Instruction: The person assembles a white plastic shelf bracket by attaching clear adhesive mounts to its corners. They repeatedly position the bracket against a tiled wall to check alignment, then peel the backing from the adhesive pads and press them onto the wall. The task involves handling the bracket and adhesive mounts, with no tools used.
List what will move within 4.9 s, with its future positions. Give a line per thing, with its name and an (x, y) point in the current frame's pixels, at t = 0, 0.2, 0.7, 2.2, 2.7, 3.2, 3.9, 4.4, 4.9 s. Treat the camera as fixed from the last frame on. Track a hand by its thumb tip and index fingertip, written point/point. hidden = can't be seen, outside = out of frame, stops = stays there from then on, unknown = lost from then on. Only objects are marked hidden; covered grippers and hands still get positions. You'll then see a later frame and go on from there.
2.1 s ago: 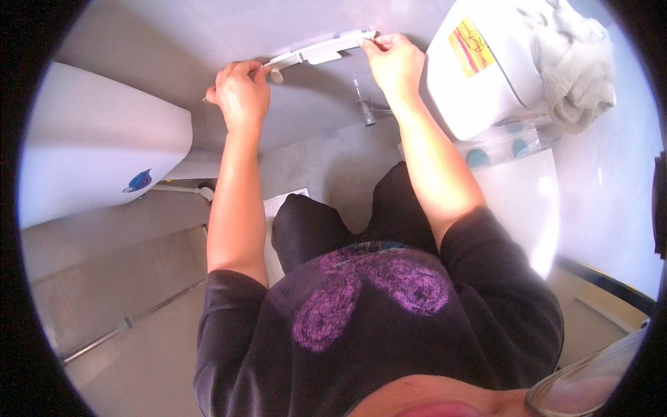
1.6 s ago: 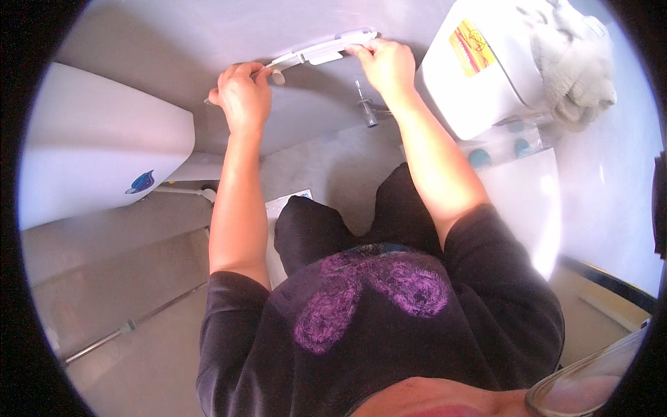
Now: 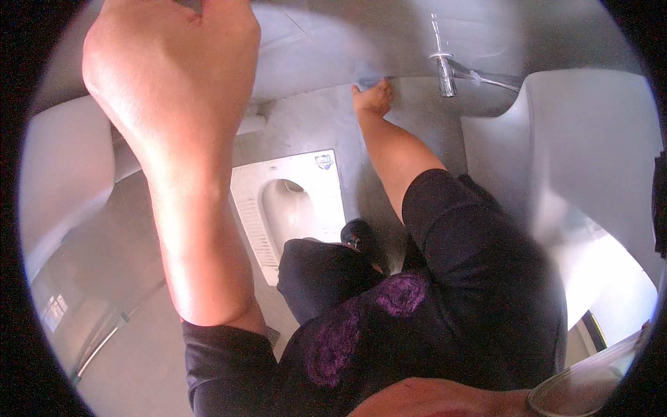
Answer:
white plastic folding bracket frame: hidden hidden hidden outside outside outside outside (424, 10) (430, 12)
clear adhesive mount: (368, 81) (371, 81) (382, 85) hidden hidden outside hidden hidden hidden
left hand: outside outside outside outside outside (234, 11)/outside (274, 72)/(232, 54) outside outside
right hand: (355, 86)/(387, 78) (361, 85)/(387, 77) (381, 91)/(383, 89) unknown

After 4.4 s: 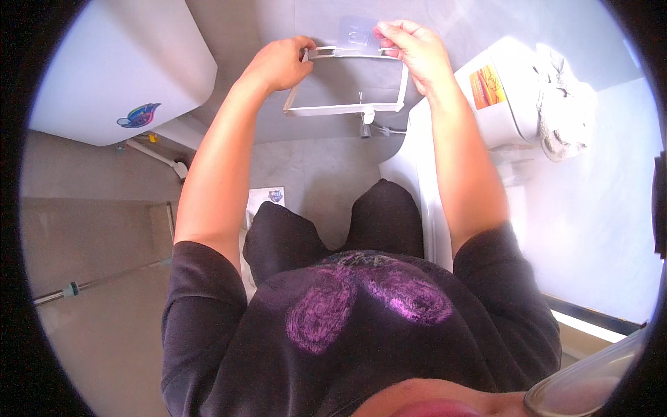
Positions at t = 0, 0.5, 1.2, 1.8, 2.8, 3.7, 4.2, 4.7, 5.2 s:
clear adhesive mount: (357, 35) (345, 26) (315, 47) (323, 52) (321, 53) (314, 48) (310, 47) (319, 45) (326, 47)
left hand: (310, 65)/(310, 46) (312, 67)/(314, 53) (310, 59)/(313, 61) (307, 58)/(314, 62) (306, 59)/(314, 63) (323, 54)/(305, 55) (317, 52)/(303, 55) (323, 52)/(305, 53) (324, 49)/(302, 52)
right hand: (380, 25)/(373, 31) (363, 11)/(360, 10) (326, 34)/(319, 33) (334, 51)/(334, 51) (336, 51)/(338, 47) (330, 50)/(332, 49) (327, 47)/(333, 44) (328, 35)/(339, 32) (339, 54)/(359, 51)

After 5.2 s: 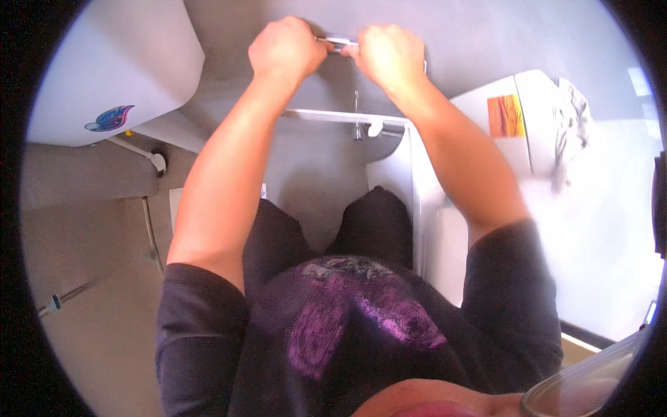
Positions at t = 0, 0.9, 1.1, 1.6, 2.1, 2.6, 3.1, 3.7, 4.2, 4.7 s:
white plastic folding bracket frame: (352, 83) (358, 88) (357, 88) (359, 88) (350, 87) (344, 87) (329, 83) (341, 82) (343, 79) (336, 134)
left hand: (330, 46)/(303, 46) (332, 62)/(309, 78) (336, 64)/(313, 77) (336, 60)/(316, 78) (309, 53)/(305, 71) (331, 61)/(300, 73) (302, 55)/(297, 67) (300, 46)/(297, 66) (308, 32)/(304, 49) (295, 109)/(296, 117)
right hand: (346, 53)/(368, 51) (358, 45)/(375, 44) (340, 40)/(363, 42) (350, 44)/(368, 44) (436, 101)/(439, 100) (385, 81)/(411, 82) (400, 69)/(405, 79) (416, 61)/(402, 65) (417, 61)/(404, 64) (398, 97)/(386, 112)

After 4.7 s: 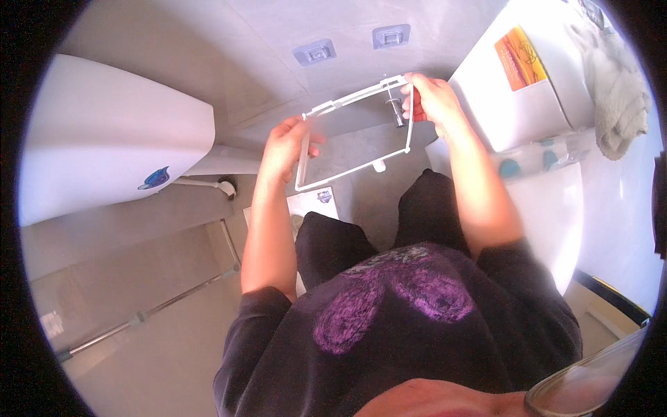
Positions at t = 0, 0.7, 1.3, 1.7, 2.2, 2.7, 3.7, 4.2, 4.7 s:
white plastic folding bracket frame: (356, 130) (370, 165) (375, 198) (375, 199) (376, 201) stops
left hand: (309, 119)/(317, 125) (332, 153)/(339, 166) (355, 190)/(360, 204) (359, 191)/(362, 204) (361, 193)/(363, 206) (363, 194)/(364, 207) stops
right hand: (407, 75)/(404, 93) (375, 38)/(400, 62) (376, 24)/(360, 58) (395, 39)/(403, 65) (392, 27)/(422, 42) (406, 38)/(408, 65) (397, 41)/(395, 65) (412, 29)/(407, 54) (411, 23)/(410, 53)

